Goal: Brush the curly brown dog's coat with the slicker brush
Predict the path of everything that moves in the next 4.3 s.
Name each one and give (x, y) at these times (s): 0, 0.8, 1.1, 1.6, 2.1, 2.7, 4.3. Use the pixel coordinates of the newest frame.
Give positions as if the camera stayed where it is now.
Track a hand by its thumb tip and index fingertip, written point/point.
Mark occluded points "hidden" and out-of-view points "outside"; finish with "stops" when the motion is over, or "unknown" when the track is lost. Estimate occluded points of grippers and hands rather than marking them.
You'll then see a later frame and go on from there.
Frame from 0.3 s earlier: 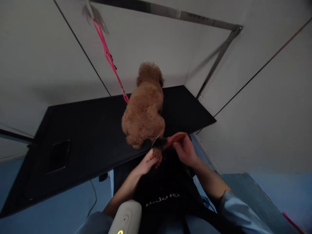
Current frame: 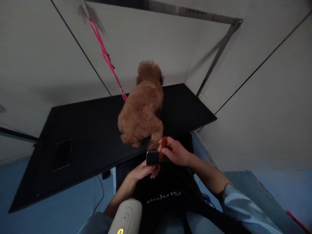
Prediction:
slicker brush with orange handle: (157, 154) (155, 156) (159, 145) (155, 155) (156, 158) (164, 134) (159, 142)
left hand: (156, 165)/(155, 170) (147, 179)/(147, 179) (151, 179)/(150, 181) (154, 173)/(150, 179) (160, 163)/(156, 167) (161, 166)/(161, 166) (148, 180)/(147, 189)
right hand: (166, 143)/(164, 139) (164, 140)/(163, 137) (167, 134)/(167, 131) (164, 142)/(164, 138) (164, 146)/(164, 142) (161, 144)/(161, 141) (166, 140)/(166, 136)

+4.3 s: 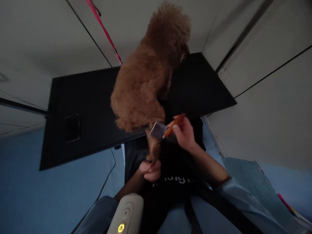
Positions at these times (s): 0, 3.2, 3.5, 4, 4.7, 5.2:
slicker brush with orange handle: (165, 131) (192, 118) (195, 111) (181, 120) stops
curly brown dog: (145, 77) (189, 70) (188, 69) (185, 67) (182, 66) (184, 69)
left hand: (150, 166)/(149, 171) (191, 90)/(192, 93) unknown
right hand: (173, 129)/(173, 123) (186, 114)/(184, 118) (186, 114)/(184, 117) (178, 115)/(176, 119) (176, 117)/(173, 121) (181, 112)/(176, 117)

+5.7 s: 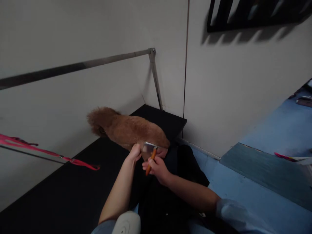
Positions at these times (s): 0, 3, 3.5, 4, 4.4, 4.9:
slicker brush with orange handle: (153, 155) (158, 177) (157, 163) (156, 153) (165, 155) (166, 142)
left hand: (146, 145)/(146, 146) (146, 139)/(147, 141) (144, 142)/(144, 143) (141, 142)/(141, 144) (150, 146)/(156, 143) (156, 145)/(158, 138)
right hand: (145, 165)/(147, 168) (155, 178)/(157, 181) (150, 170)/(152, 174) (156, 168)/(157, 170) (167, 162)/(169, 166) (174, 146)/(174, 153)

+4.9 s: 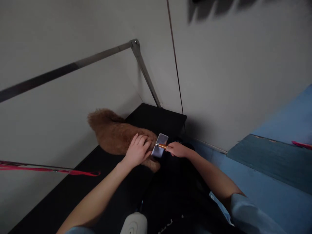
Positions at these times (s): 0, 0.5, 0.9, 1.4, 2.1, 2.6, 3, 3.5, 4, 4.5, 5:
slicker brush with orange handle: (161, 146) (169, 150) (166, 168) (148, 181) (146, 179) (132, 193) (125, 195) (125, 199) (137, 191) (134, 160) (104, 166)
curly brown dog: (119, 137) (125, 136) (126, 139) (129, 152) (118, 154) (122, 159) (120, 157) (121, 156) (111, 159) (107, 157) (97, 159)
left hand: (150, 151)/(152, 143) (155, 148)/(162, 141) (158, 151)/(160, 150) (111, 155)/(119, 160) (129, 145)/(128, 159) (101, 139)/(98, 154) (96, 140)/(92, 154) (100, 140)/(97, 154) (80, 153)/(74, 173) (76, 158)/(69, 177) (49, 156)/(34, 173)
right hand: (170, 150)/(171, 157) (173, 149)/(175, 155) (172, 165)/(174, 172) (151, 182)/(155, 190) (141, 199)/(144, 198) (125, 203)/(129, 206) (116, 205)/(120, 209) (119, 203)/(122, 207) (138, 189)/(142, 196) (142, 166)/(144, 168) (121, 156)/(128, 154)

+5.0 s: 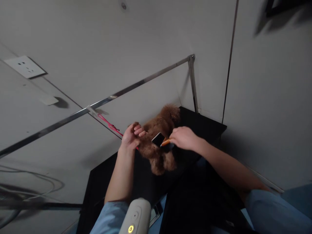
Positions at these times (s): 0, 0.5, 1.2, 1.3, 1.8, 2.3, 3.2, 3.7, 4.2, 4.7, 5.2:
slicker brush with orange handle: (161, 141) (158, 141) (173, 147) (188, 132) (183, 156) (183, 155) (199, 156) (178, 145) (178, 146) (181, 149) (191, 144)
curly brown dog: (157, 135) (155, 131) (168, 129) (172, 133) (184, 129) (182, 121) (180, 123) (180, 125) (180, 125) (173, 122) (175, 124)
left hand: (137, 124)/(133, 130) (135, 121)/(131, 127) (160, 117)/(157, 123) (164, 116)/(162, 122) (180, 113)/(180, 118) (179, 120)/(179, 125) (174, 120)/(173, 125) (173, 113)/(172, 118) (173, 114)/(171, 119) (159, 141)/(168, 137) (162, 147)/(171, 144)
right hand: (172, 137)/(175, 139) (168, 136)/(172, 137) (187, 139)/(189, 141) (192, 137)/(191, 138) (179, 159)/(179, 163) (178, 160)/(178, 164) (195, 171)/(194, 161) (188, 145)/(185, 142) (187, 144)/(186, 141) (195, 140)/(198, 139) unknown

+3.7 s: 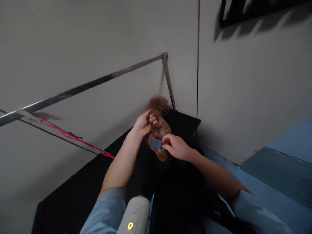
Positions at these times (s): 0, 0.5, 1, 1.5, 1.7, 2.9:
slicker brush with orange handle: (158, 144) (158, 145) (163, 148) (171, 141) (174, 138) (169, 161)
curly brown dog: (158, 124) (158, 123) (151, 122) (154, 124) (155, 127) (157, 127)
left hand: (150, 112)/(149, 117) (150, 113)/(148, 118) (137, 144)/(147, 138) (142, 150)/(151, 145) (145, 153)/(153, 148) (154, 164)/(157, 160)
right hand: (168, 142)/(166, 140) (167, 141)/(166, 138) (175, 136)/(177, 135) unknown

